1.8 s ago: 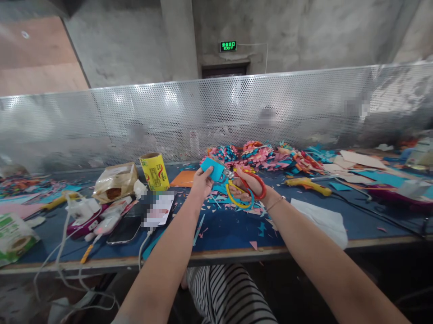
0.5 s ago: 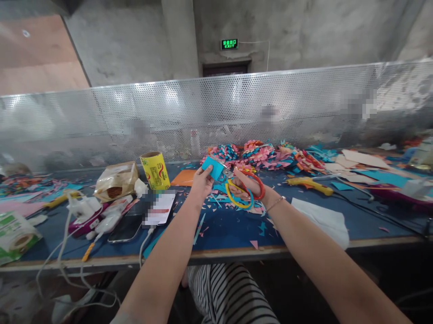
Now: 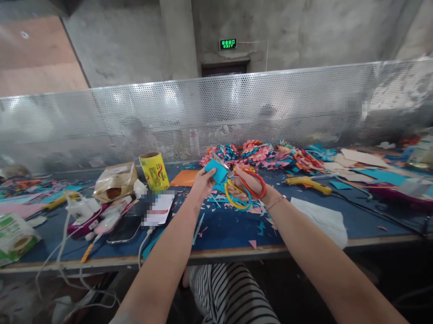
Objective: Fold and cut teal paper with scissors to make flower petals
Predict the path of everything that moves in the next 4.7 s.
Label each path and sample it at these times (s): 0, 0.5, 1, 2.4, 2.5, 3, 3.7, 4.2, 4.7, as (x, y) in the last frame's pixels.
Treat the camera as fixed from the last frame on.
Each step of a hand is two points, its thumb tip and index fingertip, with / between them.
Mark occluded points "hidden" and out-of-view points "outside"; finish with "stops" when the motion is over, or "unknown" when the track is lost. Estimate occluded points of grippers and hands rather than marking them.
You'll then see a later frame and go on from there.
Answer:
red and yellow handled scissors: (241, 184) (241, 184) (240, 185) (241, 178) (241, 178) (243, 168) (241, 173) (249, 181) (258, 189)
small folded teal paper: (217, 171) (217, 172) (219, 175) (203, 179) (203, 179) (202, 182) (202, 180) (198, 182) (198, 182)
left hand: (218, 168)/(215, 167) (218, 169)/(216, 169) (222, 171)/(219, 170) (203, 183)/(205, 175) (201, 182)/(203, 174) (202, 187)/(197, 184) (198, 180)/(195, 179) (234, 193)/(236, 183) (226, 188)/(228, 191)

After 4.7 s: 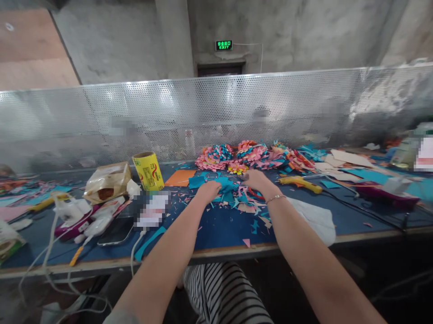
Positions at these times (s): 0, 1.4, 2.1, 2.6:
red and yellow handled scissors: (252, 189) (263, 189) stops
long teal paper sheet: (225, 184) (223, 176) stops
left hand: (221, 188)/(223, 191) (213, 180)/(213, 176) (215, 174)/(211, 177) (217, 177)/(212, 176)
right hand: (243, 184)/(244, 182) (231, 172)/(235, 177) (224, 174)/(229, 174) (225, 174)/(228, 173)

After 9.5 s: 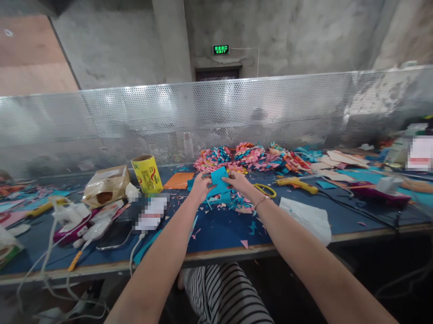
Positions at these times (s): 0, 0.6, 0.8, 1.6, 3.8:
red and yellow handled scissors: (262, 190) (251, 189) (250, 189) (235, 181) (228, 186)
long teal paper sheet: (218, 181) (213, 184) (211, 183) (204, 181) (202, 170)
left hand: (214, 181)/(211, 172) (204, 175)/(201, 177) unknown
right hand: (220, 179)/(224, 179) (255, 192)/(257, 187) (253, 193)/(257, 185) (226, 175)/(230, 178) (217, 183)/(227, 190)

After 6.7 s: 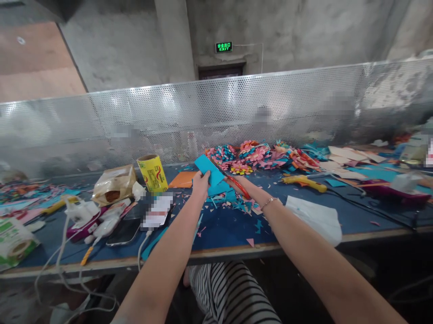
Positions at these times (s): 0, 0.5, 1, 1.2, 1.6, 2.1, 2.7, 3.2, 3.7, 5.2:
red and yellow handled scissors: (236, 179) (237, 177) (241, 171) (240, 168) (235, 176) (237, 179) (237, 179) (238, 182) stops
long teal paper sheet: (210, 170) (220, 173) (226, 171) (211, 167) (203, 164) (215, 167) (215, 167) (216, 167) (216, 165) (222, 168)
left hand: (212, 169)/(210, 170) (224, 180)/(222, 178) (225, 180)/(223, 181) (213, 172)/(212, 174) (205, 169)/(205, 173) (214, 173)/(211, 178) (215, 173)/(211, 178) (215, 173)/(210, 178) (215, 174)/(211, 178) (221, 176)/(212, 182)

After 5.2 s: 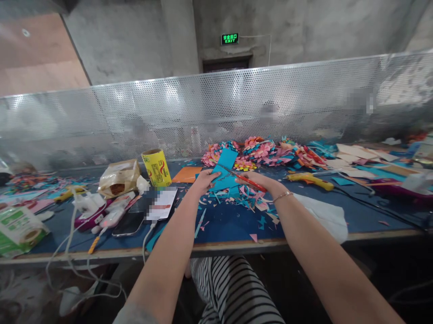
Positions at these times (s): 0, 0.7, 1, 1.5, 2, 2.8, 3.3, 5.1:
red and yellow handled scissors: (244, 179) (244, 180) (244, 179) (243, 173) (233, 179) (229, 183) (238, 174) (231, 181)
long teal paper sheet: (225, 163) (226, 165) (225, 169) (211, 171) (208, 173) hidden hidden hidden
left hand: (225, 171)/(216, 177) (226, 173)/(219, 177) (226, 174)/(217, 178) (208, 173)/(209, 173) (219, 184)/(215, 178) (227, 192)/(225, 184) (219, 191)/(222, 185) unknown
right hand: (234, 181)/(243, 184) (234, 182)/(243, 185) (233, 184)/(246, 185) (237, 174)/(243, 175) (231, 182)/(233, 181) (230, 188)/(228, 185) (239, 180)/(238, 177) (233, 185)/(234, 180)

